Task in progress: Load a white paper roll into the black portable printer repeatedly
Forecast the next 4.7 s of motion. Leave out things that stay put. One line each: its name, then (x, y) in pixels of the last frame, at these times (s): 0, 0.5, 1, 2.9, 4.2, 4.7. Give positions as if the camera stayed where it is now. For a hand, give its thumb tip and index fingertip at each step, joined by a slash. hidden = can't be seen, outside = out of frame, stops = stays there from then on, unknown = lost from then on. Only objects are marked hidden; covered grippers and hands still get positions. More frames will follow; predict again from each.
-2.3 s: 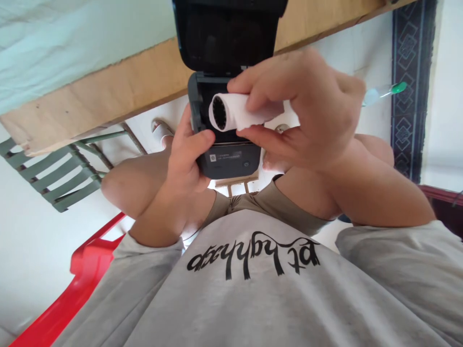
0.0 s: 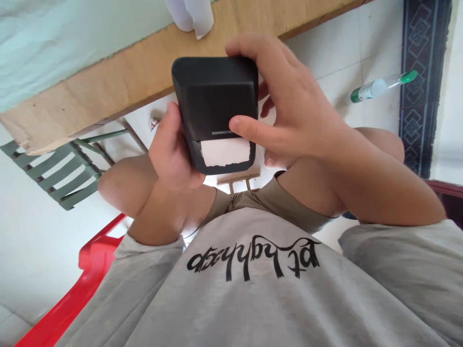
black portable printer: (219, 116) (231, 121) (233, 126) (159, 108) (222, 124) (230, 126)
thin white paper roll with wide core: (225, 151) (231, 157) (237, 126) hidden hidden hidden
thick white paper roll: hidden hidden hidden hidden (250, 93) (236, 98)
left hand: (162, 87)/(209, 98) (191, 85)/(219, 87) (203, 98)/(226, 101) (69, 98)/(122, 77) (203, 109)/(209, 105) (210, 113)/(217, 105)
right hand: (224, 128)/(216, 64) (231, 150)/(211, 72) (268, 49)/(273, 1) unknown

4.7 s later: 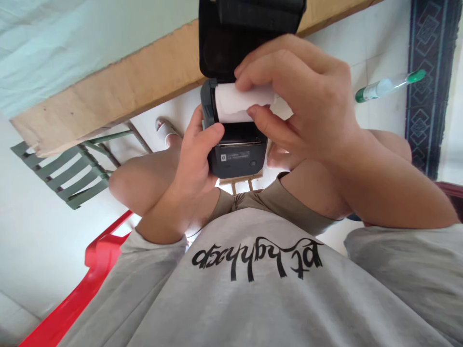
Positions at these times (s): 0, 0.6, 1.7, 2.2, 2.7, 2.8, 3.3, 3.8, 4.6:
black portable printer: (235, 128) (226, 128) (224, 116) (229, 115) (221, 118) (221, 116) (219, 117) (239, 129) (225, 121)
thick white paper roll: (242, 101) (224, 110) (229, 120) (236, 150) (225, 155) (225, 153) (221, 158) (243, 122) (292, 74)
left hand: (215, 116)/(222, 108) (195, 109)/(215, 112) (221, 131)/(194, 78) (236, 137)/(195, 73) (161, 81)/(208, 94) (162, 79)/(211, 96) (191, 101)/(203, 112) (204, 105)/(228, 115) (178, 90)/(212, 107)
right hand: (255, 102)/(234, 96) (237, 119)/(237, 121) (241, 162)/(211, 28) (243, 118)/(230, 51) (224, 132)/(221, 60) (226, 124)/(221, 56) (232, 152)/(215, 58) (268, 81)/(272, 92) (301, 82)/(263, 50)

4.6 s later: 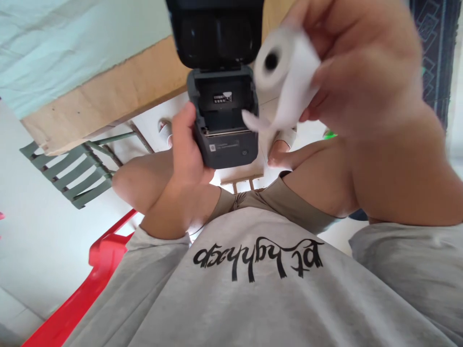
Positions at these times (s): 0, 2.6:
black portable printer: (224, 118) (228, 126)
left hand: (178, 88)/(211, 104) (212, 117)/(216, 113)
right hand: (295, 76)/(259, 47) (249, 111)/(228, 84)

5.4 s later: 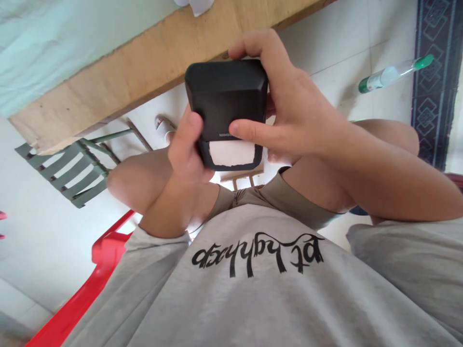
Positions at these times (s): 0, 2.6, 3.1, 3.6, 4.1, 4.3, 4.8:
black portable printer: (227, 116) (160, 99) (136, 113) (148, 101) (219, 125) (226, 126) (222, 118)
white paper roll with narrow core: (197, 5) (197, 5) (197, 5) (222, 56) (247, 106) (238, 99) (227, 122)
left hand: (192, 93)/(220, 100) (71, 104)/(110, 83) (30, 95)/(127, 106) (69, 87)/(138, 91) (162, 101)/(202, 115) (191, 105)/(215, 111) (201, 108)/(214, 106)

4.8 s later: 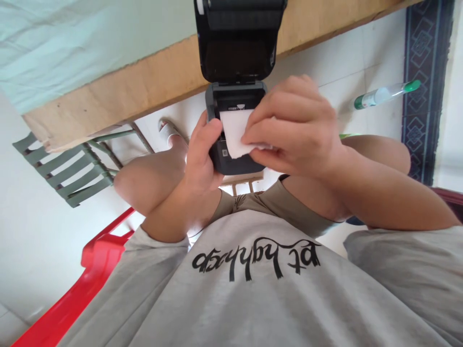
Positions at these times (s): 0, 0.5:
black portable printer: (236, 127) (248, 126)
white paper roll with narrow core: (239, 130) (251, 152)
left hand: (219, 117)/(229, 115) (250, 153)/(226, 100)
right hand: (248, 138)/(245, 140) (330, 58)/outside

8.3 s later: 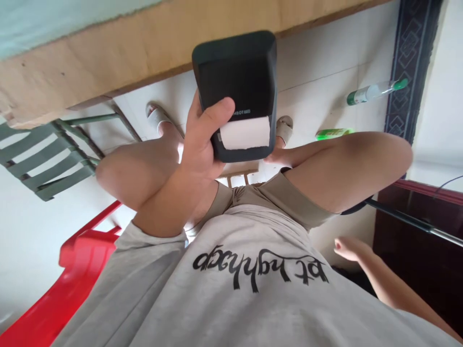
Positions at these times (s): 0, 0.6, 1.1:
black portable printer: (237, 96) (247, 102) (250, 97)
left hand: (231, 85)/(234, 87) (203, 68)/(230, 84) (213, 87)/(230, 90)
right hand: (330, 204)/(329, 201) (289, 57)/(275, 64) (261, 116)/(247, 73)

